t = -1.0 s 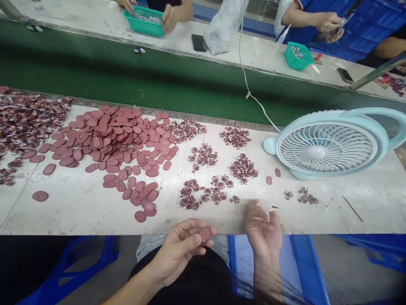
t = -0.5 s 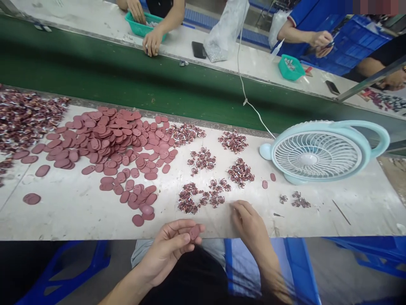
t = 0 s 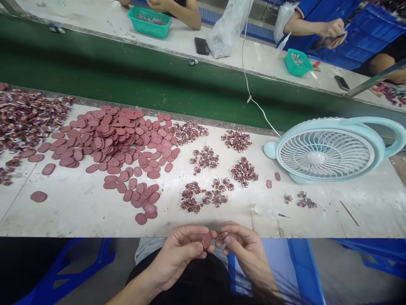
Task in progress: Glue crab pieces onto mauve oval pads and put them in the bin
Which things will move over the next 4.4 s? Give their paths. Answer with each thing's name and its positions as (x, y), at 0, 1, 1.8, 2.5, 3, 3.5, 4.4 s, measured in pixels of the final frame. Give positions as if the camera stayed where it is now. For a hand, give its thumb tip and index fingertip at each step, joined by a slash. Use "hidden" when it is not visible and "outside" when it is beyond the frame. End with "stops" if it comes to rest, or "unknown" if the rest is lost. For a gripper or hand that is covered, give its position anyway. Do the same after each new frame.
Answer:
translucent glue bottle: (256, 210) (256, 210) (256, 210) (256, 210) (256, 210) (256, 210) (261, 218)
mauve oval pad: (207, 241) (208, 242) (208, 239) (260, 245) hidden hidden hidden
small crab piece: (221, 239) (212, 238) (211, 236) (261, 243) hidden hidden hidden
left hand: (204, 245)/(207, 232) (206, 247)/(203, 236) (208, 244)/(206, 248) unknown
right hand: (224, 239)/(219, 232) (213, 247)/(211, 239) (210, 243)/(209, 237) (265, 248)/(263, 247) (245, 231)/(244, 236) (240, 228)/(241, 232) (273, 214)/(254, 210)

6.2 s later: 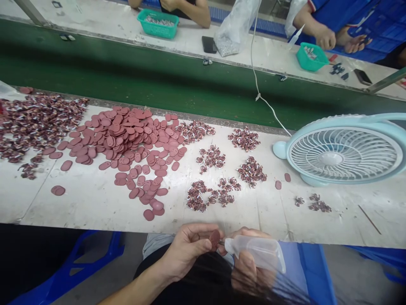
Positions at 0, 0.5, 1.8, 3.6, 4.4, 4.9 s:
translucent glue bottle: (258, 252) (258, 253) (257, 213) (257, 213) (257, 213) (263, 217)
mauve oval pad: (214, 239) (214, 238) (214, 238) (265, 251) (256, 243) hidden
small crab piece: hidden hidden (219, 237) (265, 249) (255, 241) hidden
left hand: (211, 242)/(218, 229) (212, 241)/(217, 229) (209, 244)/(210, 231) unknown
right hand: (235, 249)/(242, 234) (249, 247)/(247, 234) unknown

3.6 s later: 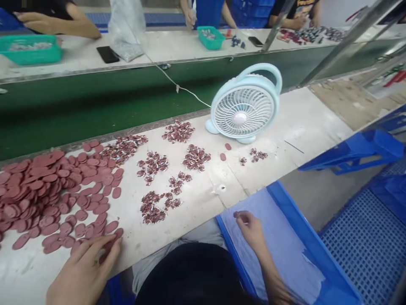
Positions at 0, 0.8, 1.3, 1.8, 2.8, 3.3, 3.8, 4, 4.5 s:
translucent glue bottle: (219, 189) (219, 189) (220, 191) (222, 211) (220, 225) (223, 226) (222, 223) (224, 196) (216, 186)
mauve oval pad: (237, 215) (225, 214) hidden hidden hidden hidden hidden hidden hidden
small crab piece: (237, 214) (225, 213) hidden hidden hidden hidden hidden hidden hidden
mauve oval pad: hidden hidden (168, 240) (174, 237) (173, 239) (172, 239) (171, 239) (171, 237) (149, 236)
right hand: (236, 216)/(235, 216) (229, 214)/(227, 222) (223, 185)/(208, 191) (205, 218)/(201, 211) (191, 235)/(190, 219) (192, 235)/(190, 221) (198, 227)/(195, 219) (215, 193)/(201, 195) (180, 214)/(174, 204)

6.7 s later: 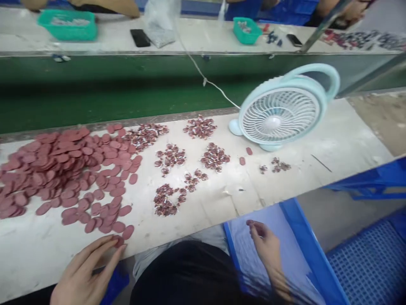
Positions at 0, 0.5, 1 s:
mauve oval pad: (249, 223) (237, 221) hidden
small crab piece: (249, 222) (237, 221) hidden
right hand: (250, 225)/(249, 224) (233, 218)/(233, 220) (249, 217)/(238, 228)

